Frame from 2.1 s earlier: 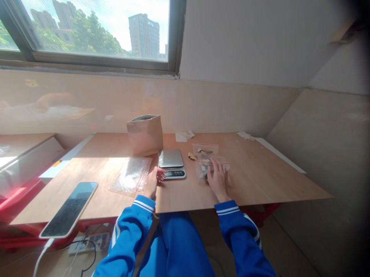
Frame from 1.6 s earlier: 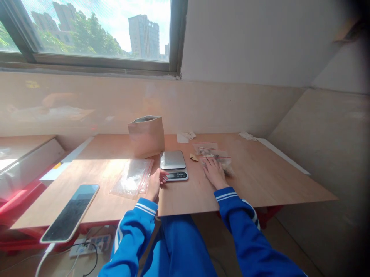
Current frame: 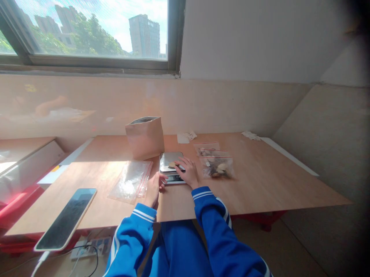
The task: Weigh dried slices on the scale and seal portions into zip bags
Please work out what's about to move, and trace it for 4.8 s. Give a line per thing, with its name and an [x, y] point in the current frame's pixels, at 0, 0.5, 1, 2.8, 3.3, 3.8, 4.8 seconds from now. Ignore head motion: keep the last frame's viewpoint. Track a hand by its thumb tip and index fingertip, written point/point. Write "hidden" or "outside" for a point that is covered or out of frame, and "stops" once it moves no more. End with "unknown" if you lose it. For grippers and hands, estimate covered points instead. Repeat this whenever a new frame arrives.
brown paper pouch with red label: [145, 138] [145, 138] [146, 138] [159, 163] [159, 162] [158, 156] [152, 142]
round pale dried slice: hidden hidden hidden hidden hidden [165, 161] [172, 163]
left hand: [159, 172]/[167, 179] [146, 161]/[134, 154] [146, 154]/[134, 148] [141, 158]/[141, 154] [144, 160]/[143, 154] stops
right hand: [177, 166]/[175, 163] [187, 161]/[182, 156] [189, 161]/[182, 159] unknown

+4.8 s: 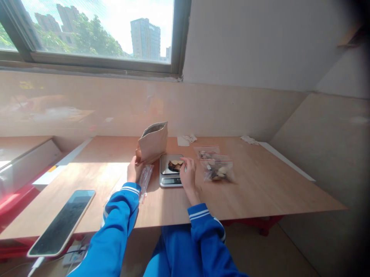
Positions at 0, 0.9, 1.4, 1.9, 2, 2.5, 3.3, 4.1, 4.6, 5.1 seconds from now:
brown paper pouch with red label: [153, 144] [160, 161] [159, 164] [158, 161] [157, 159] [153, 145] [152, 144] [157, 160] [158, 161] [154, 158]
brown dried slice: hidden hidden hidden hidden hidden [176, 161] [165, 167] stops

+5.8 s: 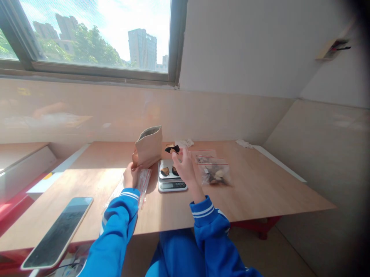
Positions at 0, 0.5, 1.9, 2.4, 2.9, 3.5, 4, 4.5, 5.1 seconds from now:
brown paper pouch with red label: [149, 148] [145, 146] [145, 146] [146, 146] [152, 150] [153, 161] [155, 164] [152, 162] [145, 145]
dark curled dried slice: [172, 148] [169, 161] stops
right hand: [174, 153]/[174, 152] [171, 164]/[173, 160] [193, 172]/[188, 171] [192, 172]/[187, 171] [175, 157]/[167, 154] [161, 163]/[160, 165] unknown

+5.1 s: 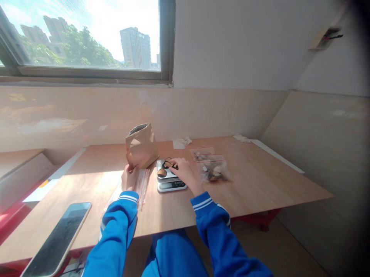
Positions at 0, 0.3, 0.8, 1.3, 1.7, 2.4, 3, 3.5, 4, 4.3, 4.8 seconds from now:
small dried slice: [172, 166] [170, 173] [163, 176] [156, 179] [169, 169] [167, 172] stops
left hand: [138, 166]/[135, 166] [138, 166]/[135, 166] [138, 165]/[135, 166] [138, 166]/[136, 167] [138, 166]/[135, 166] [136, 165]/[133, 166] [137, 166]/[134, 165] [133, 166]/[125, 162] unknown
right hand: [171, 168]/[169, 163] [174, 166]/[172, 163] [160, 187]/[159, 180] [156, 182]/[154, 180] [170, 165]/[171, 166] [194, 171]/[190, 172] [195, 171]/[190, 173] stops

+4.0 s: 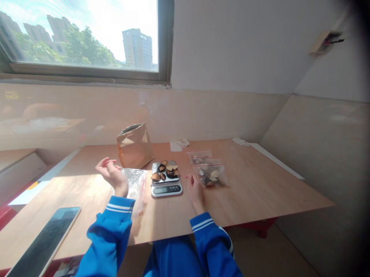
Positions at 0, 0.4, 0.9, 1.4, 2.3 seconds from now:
clear zip bag with red seal: [134, 187] [134, 187] [134, 187] [131, 190] [160, 164]
right hand: [191, 176]/[186, 179] [191, 175]/[186, 180] [190, 176]/[186, 180] [190, 176]/[185, 180] [168, 163]/[165, 162]

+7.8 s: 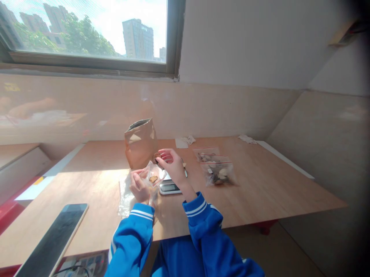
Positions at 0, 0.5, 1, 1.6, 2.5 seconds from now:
clear zip bag with red seal: [150, 178] [150, 177] [151, 177] [149, 179] [206, 164]
round pale dried slice: [184, 165] [179, 166] [171, 159] hidden hidden
right hand: [158, 158]/[160, 152] [179, 169]/[177, 163] [170, 163]/[170, 159] [157, 189]/[169, 173] [219, 170]/[208, 166]

